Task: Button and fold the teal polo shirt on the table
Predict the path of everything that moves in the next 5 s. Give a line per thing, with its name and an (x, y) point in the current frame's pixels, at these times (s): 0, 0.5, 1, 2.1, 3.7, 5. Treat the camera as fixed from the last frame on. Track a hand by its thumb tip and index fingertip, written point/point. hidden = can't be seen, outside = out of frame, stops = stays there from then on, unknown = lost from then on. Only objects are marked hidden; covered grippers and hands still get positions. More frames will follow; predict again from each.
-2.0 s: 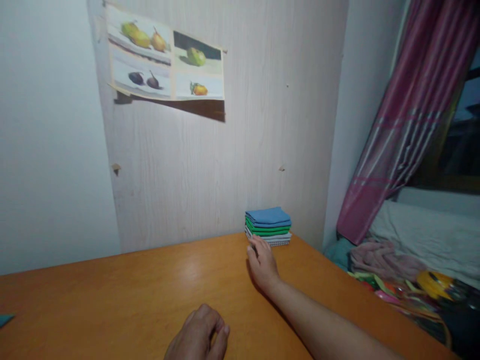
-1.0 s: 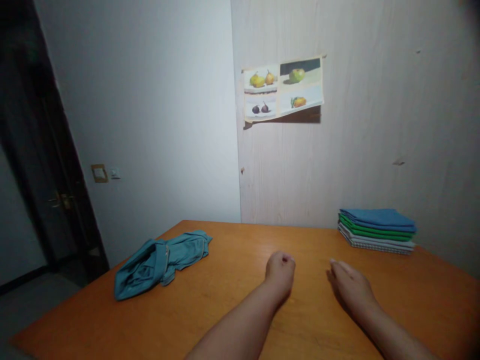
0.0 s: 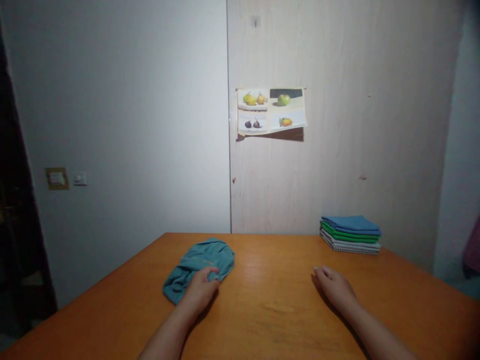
teal polo shirt: (197, 265) (255, 292) (249, 289) (271, 336) (285, 335) (261, 340)
left hand: (218, 285)/(220, 274) (221, 264)/(219, 262) (205, 258)/(202, 255) (220, 270)/(216, 266) (221, 269)/(216, 277) (253, 276)/(256, 269)
right hand: (315, 269)/(322, 283) (310, 271)/(309, 271) (301, 280)/(301, 285) (303, 306)/(297, 304) (342, 245)/(319, 263) (275, 299)/(262, 290)

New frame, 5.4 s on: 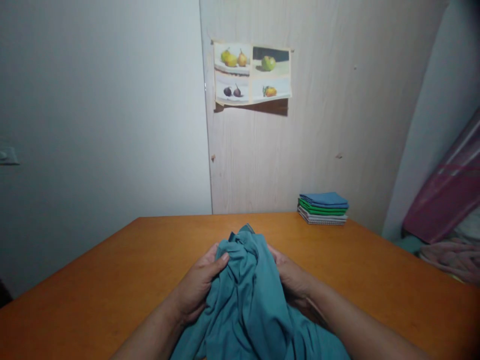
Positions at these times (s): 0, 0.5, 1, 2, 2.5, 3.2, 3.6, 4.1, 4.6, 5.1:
teal polo shirt: (247, 305) (242, 278) (236, 224) (245, 332) (249, 313) (256, 326) (254, 327) (257, 322) stops
left hand: (230, 255)/(235, 243) (190, 237)/(186, 236) (161, 171)/(159, 167) (238, 268)/(232, 273) (250, 270)/(240, 264) (248, 278)/(245, 273) (250, 271)/(245, 276) (249, 273)/(247, 271) (248, 269)/(243, 276) (247, 270)/(243, 276)
right hand: (254, 272)/(246, 243) (308, 227)/(308, 217) (320, 188)/(326, 174) (259, 279)/(256, 280) (257, 262)/(249, 253) (261, 275)/(252, 274) (259, 273)/(253, 273) (265, 259)/(261, 259) (263, 263)/(259, 260) (255, 278)/(254, 276)

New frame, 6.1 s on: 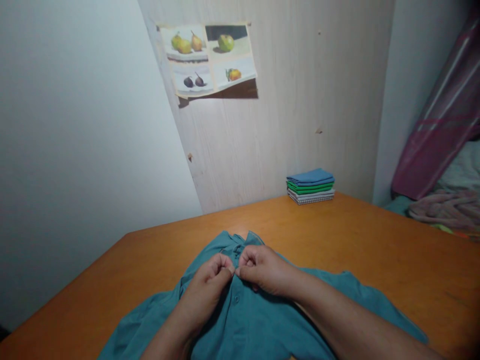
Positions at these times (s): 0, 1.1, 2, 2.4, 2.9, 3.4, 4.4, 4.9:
teal polo shirt: (246, 318) (247, 321) (247, 306) (246, 309) (246, 312) (244, 309) (240, 299) (243, 301)
left hand: (235, 265)/(232, 275) (235, 267)/(234, 274) (235, 275)/(233, 281) (234, 276)/(232, 278) (236, 276)/(232, 277) (236, 274)/(233, 277) (230, 276)/(232, 285) (217, 261)/(215, 263)
right hand: (240, 275)/(243, 273) (242, 267)/(243, 272) (244, 261)/(247, 265) (243, 276)/(243, 276) (243, 280)/(244, 277) (241, 280)/(244, 278) (256, 244)/(259, 253) (255, 249)/(255, 243)

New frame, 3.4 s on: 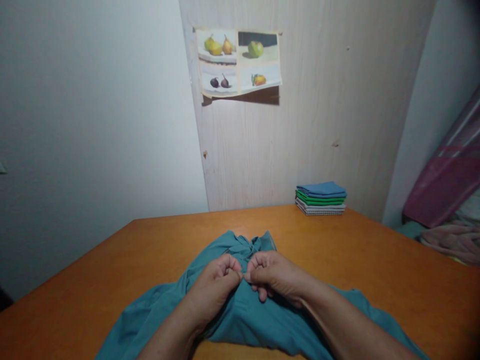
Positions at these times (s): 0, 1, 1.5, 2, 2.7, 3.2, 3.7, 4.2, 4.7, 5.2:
teal polo shirt: (247, 310) (245, 299) (245, 302) (239, 298) (253, 303) (248, 306) (248, 295) (240, 287) (237, 283) (237, 282)
left hand: (242, 274)/(239, 277) (235, 275)/(236, 284) (223, 259)/(221, 260) unknown
right hand: (247, 280)/(250, 279) (266, 247)/(268, 256) (262, 252)/(261, 246) (282, 228)/(282, 225) (271, 251)/(280, 257) (273, 237)/(276, 243) (280, 232)/(280, 234) (310, 212)/(313, 214) (287, 222)/(287, 211) (279, 252)/(283, 251)

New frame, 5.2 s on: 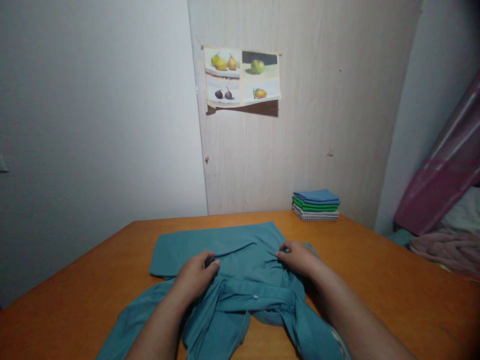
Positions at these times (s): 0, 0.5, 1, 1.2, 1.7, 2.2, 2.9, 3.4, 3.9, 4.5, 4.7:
teal polo shirt: (236, 283) (238, 289) (232, 280) (230, 274) (227, 263) (231, 256) (233, 304) (239, 309) (239, 295) stops
left hand: (221, 262)/(219, 259) (233, 286)/(231, 286) (209, 254)/(213, 249) (205, 258)/(203, 263) (205, 235)/(195, 231) (236, 276)/(228, 277) (187, 327)/(189, 332) (192, 264)/(194, 267) (216, 242)/(219, 235) (210, 229)/(216, 252) (226, 255)/(213, 268)
right hand: (276, 255)/(280, 254) (261, 258)/(268, 265) (270, 252)/(271, 252) (279, 237)/(282, 240) (281, 227)/(279, 225) unknown

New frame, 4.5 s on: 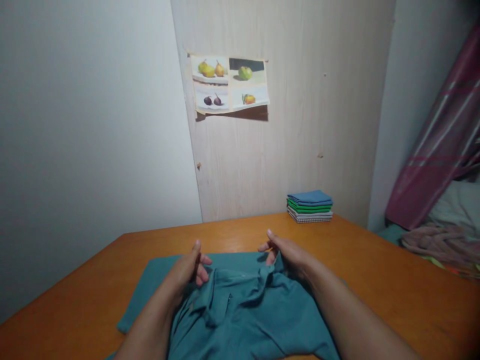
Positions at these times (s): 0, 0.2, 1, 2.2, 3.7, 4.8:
left hand: (203, 241)/(211, 264) (221, 267)/(208, 281) (207, 268)/(207, 269) (213, 275)/(221, 268) (231, 278)/(232, 273) (231, 268)/(231, 274)
right hand: (268, 231)/(261, 251) (261, 252)/(265, 270) (273, 254)/(272, 255) (267, 264)/(264, 261) (263, 256)/(267, 259) (264, 256)/(263, 242)

